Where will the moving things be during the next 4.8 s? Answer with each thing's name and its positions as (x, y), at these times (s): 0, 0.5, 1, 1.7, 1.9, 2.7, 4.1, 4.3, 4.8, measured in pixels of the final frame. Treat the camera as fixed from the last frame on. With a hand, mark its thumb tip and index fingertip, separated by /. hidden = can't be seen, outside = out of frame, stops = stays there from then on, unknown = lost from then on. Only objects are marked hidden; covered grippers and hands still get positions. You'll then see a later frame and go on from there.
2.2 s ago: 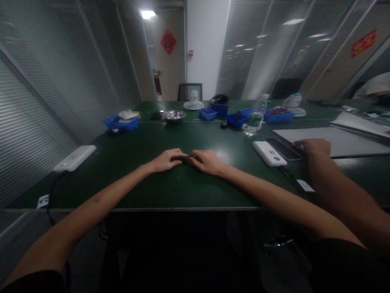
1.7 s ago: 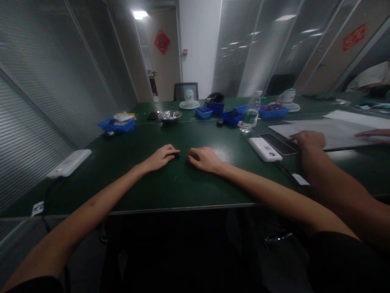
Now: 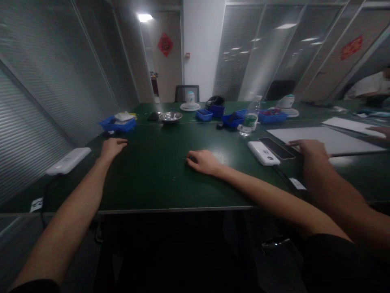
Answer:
small black plastic piece: (126, 143) (127, 145) (132, 144) (176, 160) (178, 161) (180, 161) (133, 141) (131, 142) (132, 145)
left hand: (126, 145)/(126, 142) (128, 146)/(124, 145) (133, 146)/(133, 142) (173, 162)/(178, 159) (175, 162)/(179, 160) (179, 162)/(181, 162) (134, 145)/(135, 141) stops

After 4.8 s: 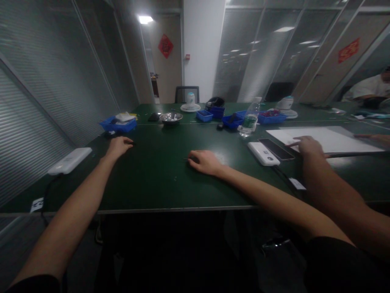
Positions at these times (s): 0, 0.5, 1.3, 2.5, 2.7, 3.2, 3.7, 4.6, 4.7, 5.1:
small black plastic piece: (133, 145) (134, 144) (135, 141) (130, 142) (130, 142) (130, 143) (130, 142) (179, 158) stops
left hand: (134, 147)/(134, 144) (133, 146)/(134, 144) (135, 143)/(135, 139) (132, 146)/(131, 139) (130, 146)/(130, 139) (129, 144)/(130, 140) (131, 145)/(133, 142) (178, 161)/(182, 152) (177, 160)/(180, 156) (178, 160)/(182, 159)

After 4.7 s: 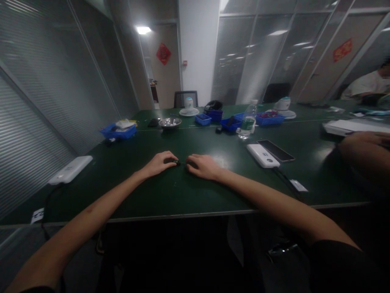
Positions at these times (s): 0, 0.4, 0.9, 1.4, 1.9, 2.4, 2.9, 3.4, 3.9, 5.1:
left hand: (176, 165)/(180, 161) (178, 165)/(182, 164) (177, 165)/(182, 163) (178, 166)/(182, 163) (179, 167)/(185, 165) (180, 168)/(187, 165) (180, 168)/(185, 163) (180, 166)/(181, 165) (181, 168)/(184, 165) (177, 167)/(183, 160)

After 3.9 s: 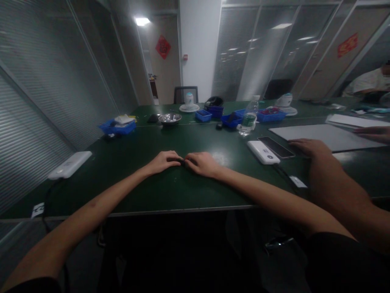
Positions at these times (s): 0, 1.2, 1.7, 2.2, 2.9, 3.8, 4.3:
small black plastic piece: (182, 162) (179, 159) (179, 160) (146, 146) (133, 147) stops
left hand: (180, 164)/(184, 161) (177, 163)/(183, 156) (177, 163)/(182, 161) (145, 148)/(145, 145) (133, 150)/(132, 147) (135, 149)/(135, 148) (133, 149)/(135, 147)
right hand: (186, 162)/(185, 162) (190, 157)/(191, 157) stops

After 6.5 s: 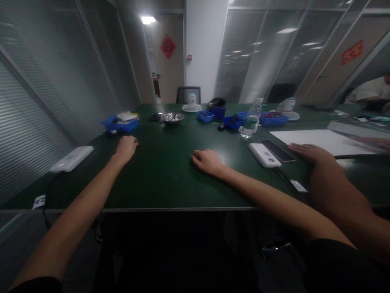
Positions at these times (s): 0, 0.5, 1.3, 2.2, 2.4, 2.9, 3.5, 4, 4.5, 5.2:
small black plastic piece: (143, 146) (151, 148) (180, 161) stops
right hand: (192, 158)/(193, 158) (191, 159)/(192, 159) (189, 165)/(186, 161) (188, 165)/(185, 162) (189, 165)/(185, 160) (187, 165)/(184, 162) (187, 162)/(185, 162) (187, 165)/(183, 163) (186, 167)/(182, 163) (189, 160)/(186, 158)

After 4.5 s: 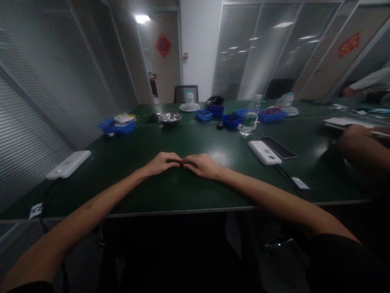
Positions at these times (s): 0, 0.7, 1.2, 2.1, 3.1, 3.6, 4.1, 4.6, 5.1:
small black plastic piece: (182, 164) (181, 162) (179, 160) (181, 163) (174, 155) (173, 154) (144, 147) (177, 162) (180, 164)
left hand: (180, 166)/(184, 164) (179, 165)/(183, 157) (177, 161)/(181, 160) (178, 165)/(182, 163) (171, 156)/(176, 154) (171, 157)/(175, 155) (143, 150)/(144, 148) (174, 162)/(175, 159) (179, 164)/(180, 162)

